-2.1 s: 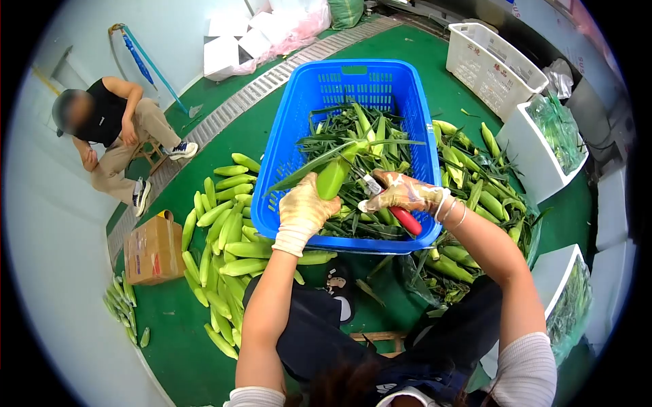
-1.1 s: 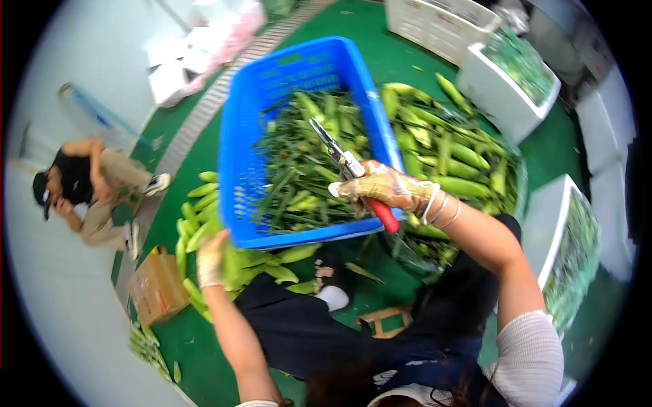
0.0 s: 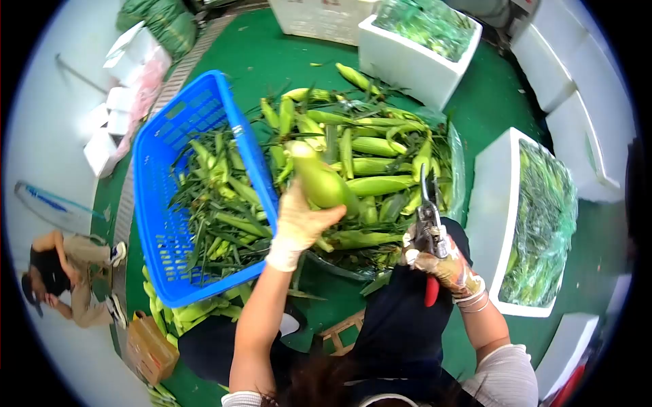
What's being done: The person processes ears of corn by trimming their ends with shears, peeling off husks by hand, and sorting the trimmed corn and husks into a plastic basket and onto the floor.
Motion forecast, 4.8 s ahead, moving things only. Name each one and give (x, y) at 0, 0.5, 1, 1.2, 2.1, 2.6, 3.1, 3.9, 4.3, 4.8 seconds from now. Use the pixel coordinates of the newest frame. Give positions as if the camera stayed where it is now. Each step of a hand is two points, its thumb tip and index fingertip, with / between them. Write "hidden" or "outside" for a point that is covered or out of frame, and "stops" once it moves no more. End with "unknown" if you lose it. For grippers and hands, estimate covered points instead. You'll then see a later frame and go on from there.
red-handled pruning shears: (431, 229) (212, 237) (211, 279) (202, 265) (223, 313) (191, 263) (180, 260) (358, 184) (427, 194) (408, 223)
ear of corn: (324, 183) (187, 250) (160, 267) (158, 263) (146, 258) (158, 241) (145, 269) (179, 330) hidden hidden
ear of corn: (365, 239) (365, 239) (365, 239) (365, 239) (365, 239) (365, 239) (365, 239) (365, 239) (369, 239) (282, 185)
left hand: (342, 212)/(323, 172) (184, 290)/(162, 264) (168, 253)/(151, 236) (167, 260)/(150, 240) (109, 263)/(118, 258) (127, 263)/(138, 257) (113, 262)/(125, 254) (145, 313)/(148, 321) (358, 243)/(357, 239) (264, 183)/(255, 171)
right hand: (408, 261)/(406, 241) (193, 273)/(199, 247) (206, 301)/(212, 274) (196, 292)/(205, 261) (213, 333)/(227, 300) (189, 280)/(193, 258) (171, 279)/(180, 254) (330, 197)/(344, 193) (403, 200)/(411, 197) (369, 263)/(378, 233)

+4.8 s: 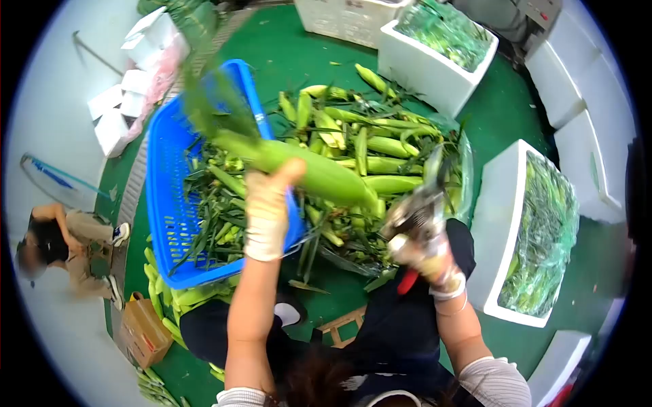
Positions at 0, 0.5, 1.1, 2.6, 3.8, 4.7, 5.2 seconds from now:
red-handled pruning shears: (423, 214) (219, 242) (192, 214) (219, 223) (425, 183) (394, 208) (228, 207)
ear of corn: (306, 171) (169, 218) (147, 242) (173, 235) hidden hidden hidden
ear of corn: hidden hidden hidden hidden hidden (315, 189) (189, 219)
left hand: (291, 166)/(282, 155) (139, 223)/(152, 220) (130, 229)/(139, 225) (193, 245)/(176, 225) (185, 282)/(179, 279) (328, 232)/(311, 202) (194, 256)/(172, 232)
right hand: (385, 249)/(395, 222) (198, 259)/(216, 229) (178, 231)/(192, 218) (205, 244)/(218, 227) (405, 194)/(401, 189) (374, 224)/(383, 194) (216, 231)/(232, 203)

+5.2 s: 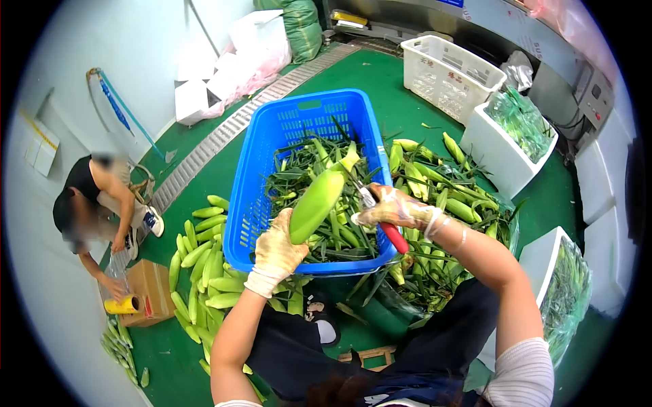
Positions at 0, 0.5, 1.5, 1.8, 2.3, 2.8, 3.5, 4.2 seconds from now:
red-handled pruning shears: (373, 207) (321, 194) (406, 246) (334, 217) (313, 259) (324, 248) (336, 240) (328, 198)
ear of corn: (316, 206) (265, 209) (228, 224) (251, 243) (267, 229) (271, 233) (275, 231) (248, 230)
long green corn husk: hidden hidden (304, 219) (298, 173) stops
left hand: (302, 241)/(291, 210) (236, 216)/(246, 195) (183, 223)/(196, 214) (203, 207)/(225, 206) (241, 225)/(268, 207) (283, 241)/(268, 217) (283, 244)/(272, 225) (250, 240)/(236, 228)
right hand: (359, 222)/(371, 206) (307, 214)/(326, 187) (363, 244)/(381, 237) (312, 235)/(329, 211) (288, 273)/(307, 247) (311, 270)/(328, 242) (327, 261)/(343, 237) (315, 218)/(325, 217)

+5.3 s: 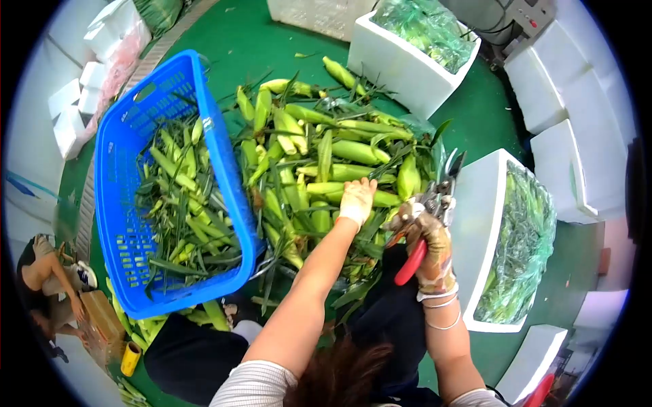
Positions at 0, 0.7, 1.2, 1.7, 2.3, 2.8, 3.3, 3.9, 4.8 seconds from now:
red-handled pruning shears: (436, 209) (235, 277) (126, 242) (124, 290) (159, 255) (139, 268) (148, 254) (153, 300) (164, 302)
ear of corn: (354, 194) (142, 256) (107, 272) (115, 252) (118, 247) (121, 276) (99, 285) (115, 300) (139, 314)
corn husk with dark leaf tip: hidden hidden hidden hidden hidden hidden (156, 172) (151, 195) (151, 195)
left hand: (366, 193)/(369, 184) (139, 261)/(149, 236) (82, 283)/(83, 267) (105, 284)/(108, 282) (98, 285)/(101, 276) (90, 275)/(103, 273) (83, 310)/(84, 300) (77, 293)/(88, 271) (153, 330)/(133, 292)
right hand: (417, 218)/(405, 211) (221, 307)/(234, 258) (126, 272)/(132, 236) (116, 309)/(124, 273) (156, 280)/(164, 254) (142, 285)/(136, 263) (131, 256)/(130, 230) (148, 326)/(149, 293) (171, 328)/(179, 314)

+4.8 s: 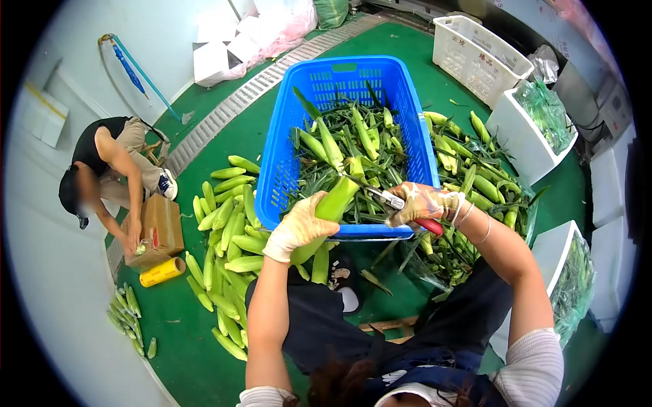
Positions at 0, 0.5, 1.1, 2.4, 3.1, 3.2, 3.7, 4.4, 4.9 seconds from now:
red-handled pruning shears: (397, 202) (386, 226) (501, 197) (500, 222) (385, 168) (383, 170) (386, 158) (386, 115) (364, 156)
ear of corn: (326, 214) (317, 234) hidden hidden hidden hidden hidden hidden hidden
ear of corn: hidden hidden hidden (436, 168) (307, 171) (304, 174) (307, 166) (324, 166) (321, 183)
left hand: (341, 231)/(327, 195) (313, 243)/(339, 227) (229, 220)/(207, 213) (419, 218)/(413, 214) (289, 224)/(289, 217) (287, 226)/(290, 216) (284, 222)/(282, 219) (289, 212)/(294, 205) (291, 197)/(289, 179)
right hand: (389, 225)/(397, 219) (379, 254)/(374, 231) (494, 202)/(488, 206) (488, 229)/(495, 215) (373, 189)/(372, 153) (370, 191)/(370, 146) (384, 172)/(388, 156) (376, 116)/(370, 114) (352, 177)/(358, 153)

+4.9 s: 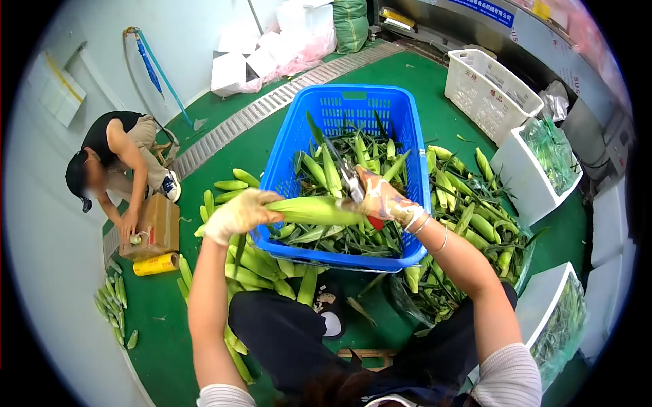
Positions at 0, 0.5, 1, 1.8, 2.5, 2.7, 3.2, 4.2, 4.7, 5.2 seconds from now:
red-handled pruning shears: (356, 189) (356, 221) (385, 236) (361, 195) (386, 251) (402, 282) (321, 219) (477, 362) (513, 390) (488, 296)
ear of corn: (311, 211) (337, 203) (326, 243) (328, 236) (307, 231) (311, 243) (291, 256) hidden hidden hidden
ear of corn: (412, 277) (412, 277) (412, 277) (412, 277) (412, 277) (412, 277) (412, 277) (412, 277) (412, 277) (424, 266)
left hand: (280, 221)/(281, 203) (349, 220)/(329, 200) (339, 245)/(330, 227) (343, 244)/(330, 218) (272, 197)/(284, 198) (266, 201)/(285, 201) (263, 237)/(267, 233) (178, 315)/(178, 308) (420, 288)/(420, 285) (435, 271)/(426, 276)
right hand: (341, 208)/(351, 185) (334, 235)/(347, 219) (370, 252)/(379, 238) (336, 203)/(341, 214) (341, 255)/(354, 242) (354, 283)/(370, 268) (308, 232)/(309, 223) (435, 287)/(435, 281) (494, 394)/(505, 380) (470, 305)/(477, 294)

